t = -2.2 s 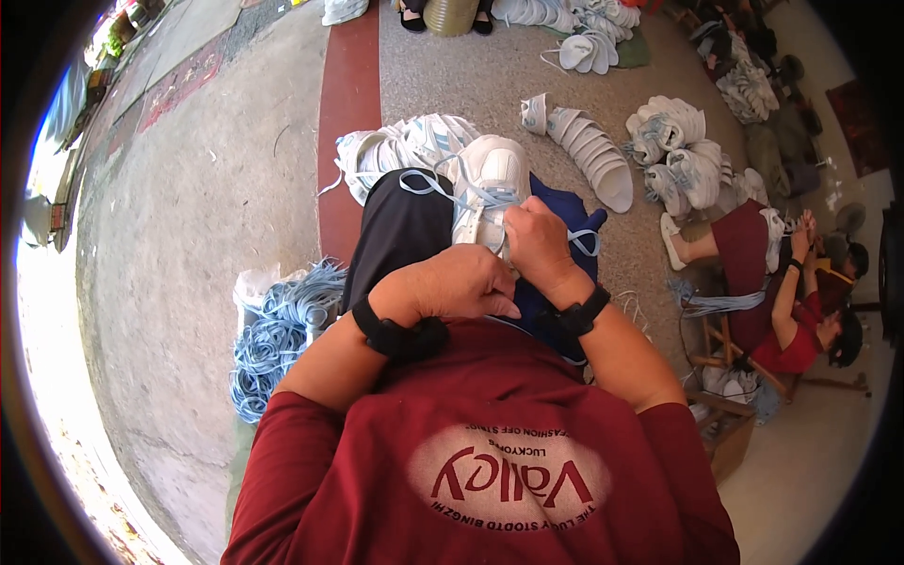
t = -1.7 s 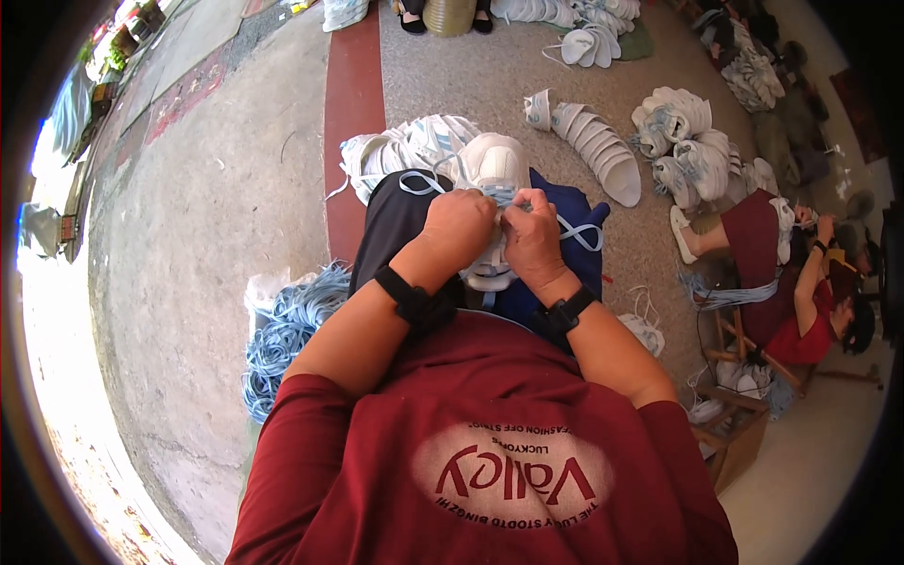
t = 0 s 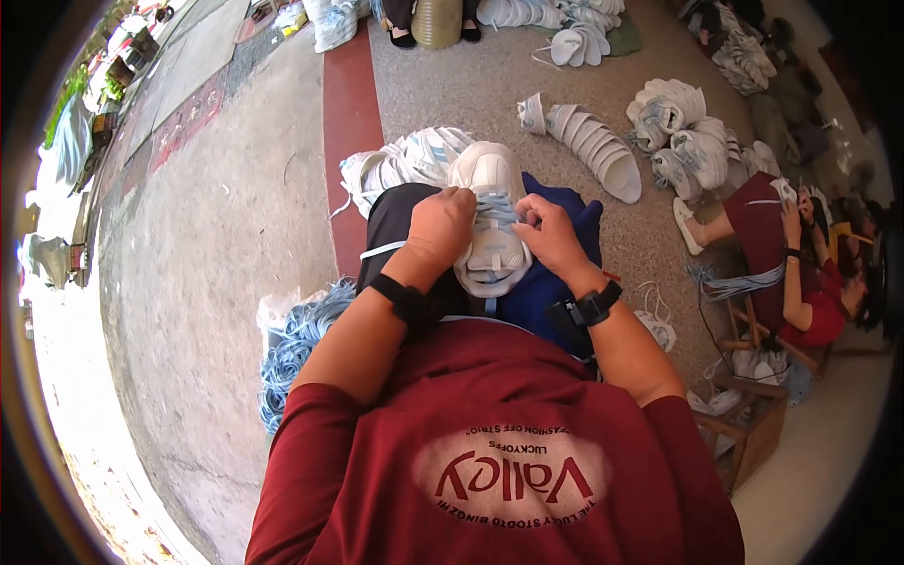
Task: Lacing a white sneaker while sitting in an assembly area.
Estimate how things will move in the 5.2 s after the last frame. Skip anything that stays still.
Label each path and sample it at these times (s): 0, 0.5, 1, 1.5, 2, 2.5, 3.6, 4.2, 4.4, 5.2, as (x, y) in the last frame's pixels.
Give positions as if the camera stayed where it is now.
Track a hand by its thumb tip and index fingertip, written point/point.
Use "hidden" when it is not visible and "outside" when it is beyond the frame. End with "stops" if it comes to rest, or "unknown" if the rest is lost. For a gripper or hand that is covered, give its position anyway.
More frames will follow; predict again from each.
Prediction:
left hand: (471, 210)/(466, 209) (475, 214)/(465, 201) (427, 225)/(418, 231) (475, 245)/(477, 216) (476, 241)/(471, 224) (474, 236)/(462, 236) (475, 237)/(465, 235) (477, 237)/(467, 236) (475, 235)/(465, 235) (385, 245)/(380, 245)
right hand: (515, 228)/(521, 214) (523, 231)/(534, 219) (588, 235)/(596, 229) (522, 250)/(523, 213) (521, 246)/(524, 224) (509, 222)/(507, 221) (520, 236)/(523, 231) (525, 202)/(526, 203) (521, 204)/(525, 212) (545, 257)/(550, 250)

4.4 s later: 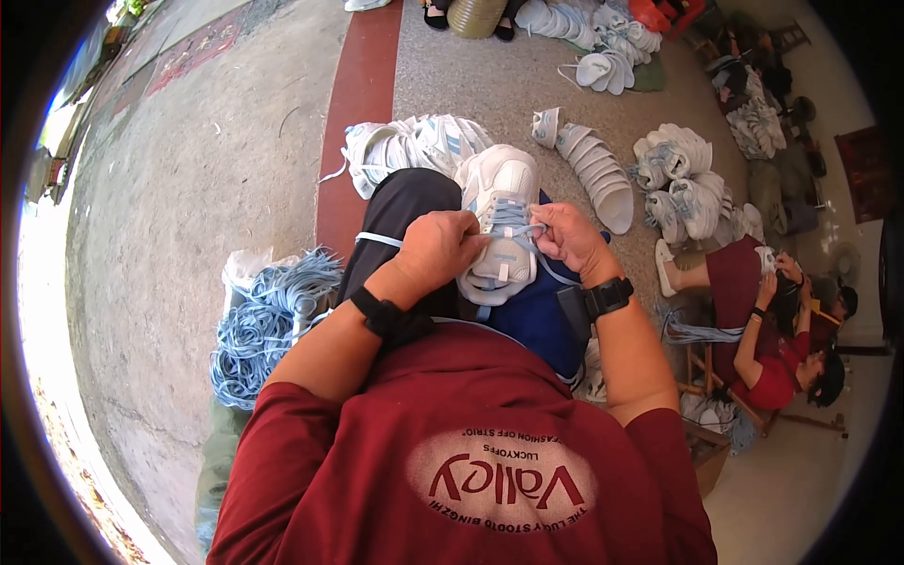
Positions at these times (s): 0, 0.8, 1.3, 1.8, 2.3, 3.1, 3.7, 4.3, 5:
left hand: (482, 239)/(470, 236) (385, 229)/(381, 227) (236, 272)/(236, 273) (221, 309)/(217, 310) (291, 266)/(290, 271) (459, 219)/(449, 222) (457, 222)/(446, 222) (504, 239)/(496, 240) (450, 254)/(439, 256)
right hand: (533, 218)/(535, 227) (544, 275)/(550, 269) (643, 312)/(644, 310) (638, 383)/(638, 389) (632, 374)/(633, 378) (527, 229)/(534, 238) (520, 226)/(527, 235) (517, 244)/(520, 239) (516, 238)/(519, 239)

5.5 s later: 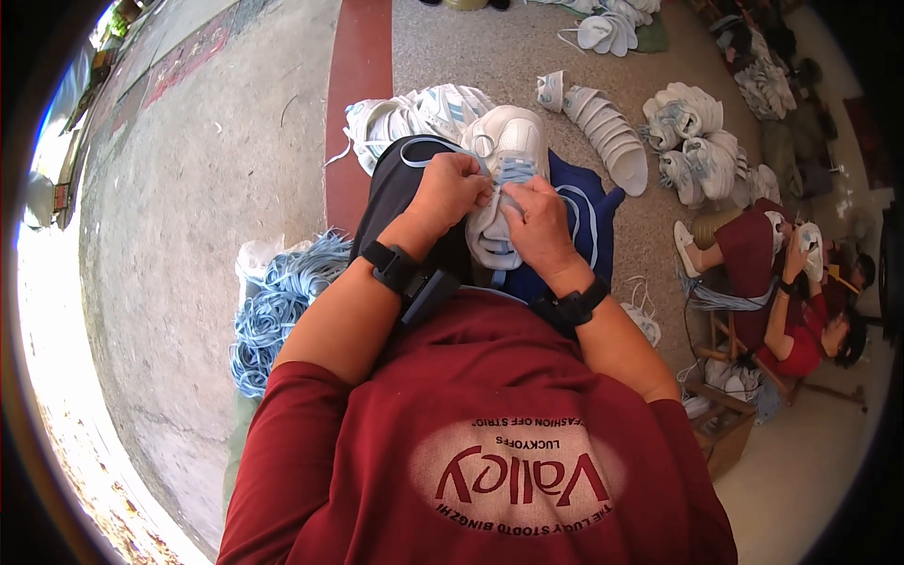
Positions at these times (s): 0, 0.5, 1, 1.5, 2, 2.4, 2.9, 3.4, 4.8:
light blue shoelace: (514, 172) (507, 166) (497, 166) (525, 181) (523, 183) (508, 182) (512, 182) (513, 184) (522, 185)
left hand: (487, 181)/(487, 186) (497, 197)/(490, 191) (473, 191)/(476, 184) (483, 188)/(479, 185) (345, 199)/(338, 201) (373, 198)/(375, 194) (484, 178)/(482, 179) (487, 182)/(483, 192) (434, 281)/(423, 273)
right hand: (510, 206)/(505, 188) (512, 195)/(503, 184) (488, 196)/(488, 194) (542, 277)/(542, 291) (687, 282)/(682, 297) (605, 236)/(607, 227) (538, 206)/(545, 209) (535, 211)/(547, 221) (577, 216)/(579, 200)

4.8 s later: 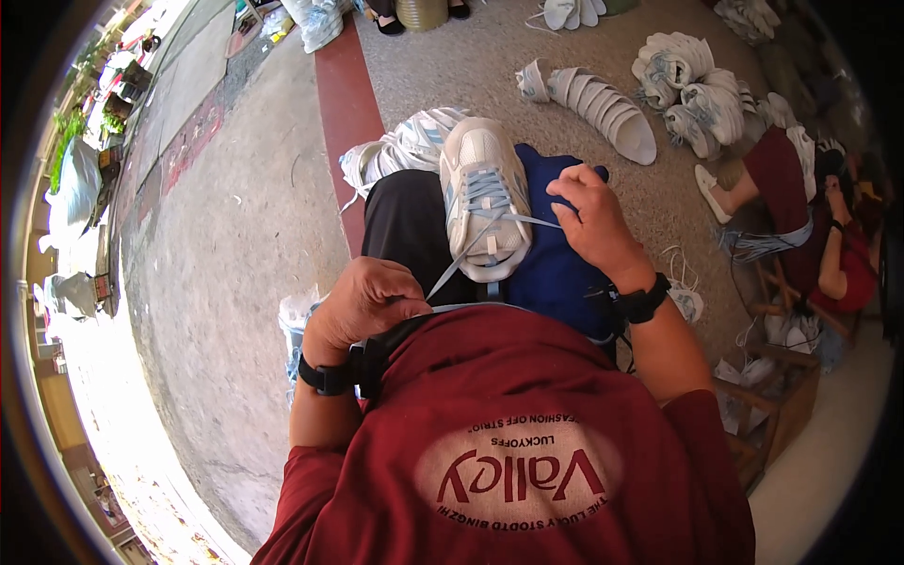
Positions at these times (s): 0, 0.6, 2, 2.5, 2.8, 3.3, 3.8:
left hand: (422, 305)/(412, 299) (337, 267)/(336, 268) (444, 209)/(440, 214) (443, 210)/(437, 214) (451, 210)/(447, 214) (460, 207)/(458, 206) (512, 222)/(513, 211)
right hand: (557, 207)/(553, 191) (595, 222)/(598, 219) (526, 192)/(531, 199) (520, 205)/(526, 206) (522, 208)/(525, 209) (532, 202)/(536, 202) (537, 200)/(538, 204)

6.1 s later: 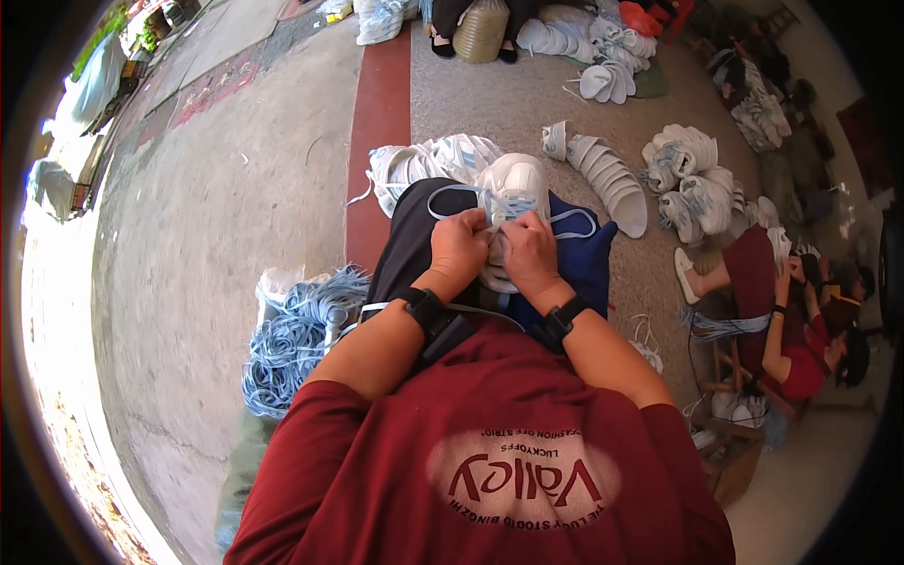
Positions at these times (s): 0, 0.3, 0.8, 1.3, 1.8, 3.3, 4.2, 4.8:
left hand: (490, 232)/(490, 225) (484, 231)/(479, 222) (464, 234)/(461, 235) (353, 243)/(356, 245) (334, 264)/(331, 259) (516, 243)/(513, 245) (423, 196)/(418, 207) (491, 231)/(489, 227)
right hand: (509, 238)/(507, 234) (538, 268)/(541, 271) (615, 255)/(613, 266) (628, 295)/(632, 287) (673, 289)/(673, 289) (528, 237)/(534, 241) (506, 255)/(505, 253) (514, 244)/(508, 234)

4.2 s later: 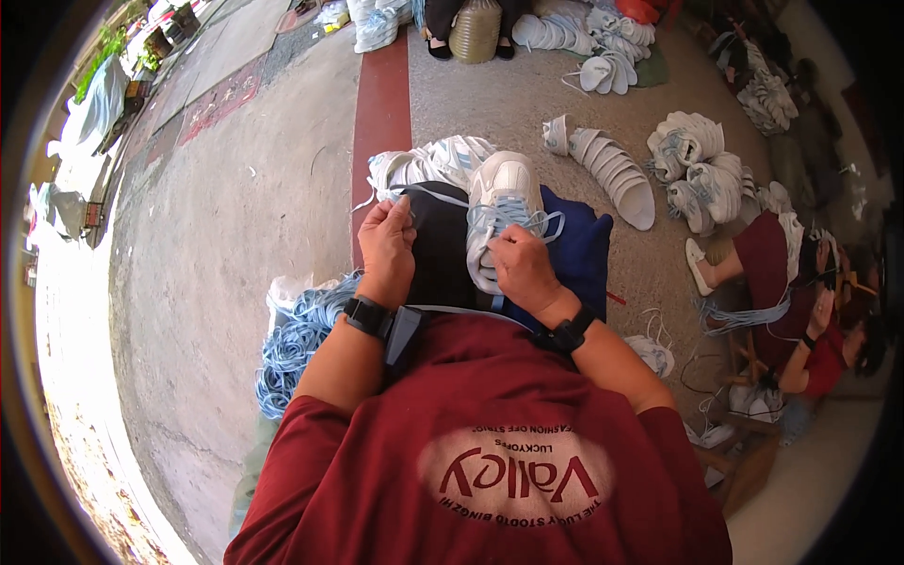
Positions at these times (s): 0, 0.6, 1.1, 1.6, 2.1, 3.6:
left hand: (411, 200)/(407, 212) (484, 231)/(481, 227) (483, 244)/(481, 241) (486, 229)/(477, 207) (510, 277)/(516, 259) (500, 250)/(509, 234)
right hand: (497, 254)/(497, 253) (506, 243)/(499, 233) (502, 241)/(502, 245) (511, 290)/(512, 279) (624, 225)/(631, 204) (641, 252)/(655, 221)

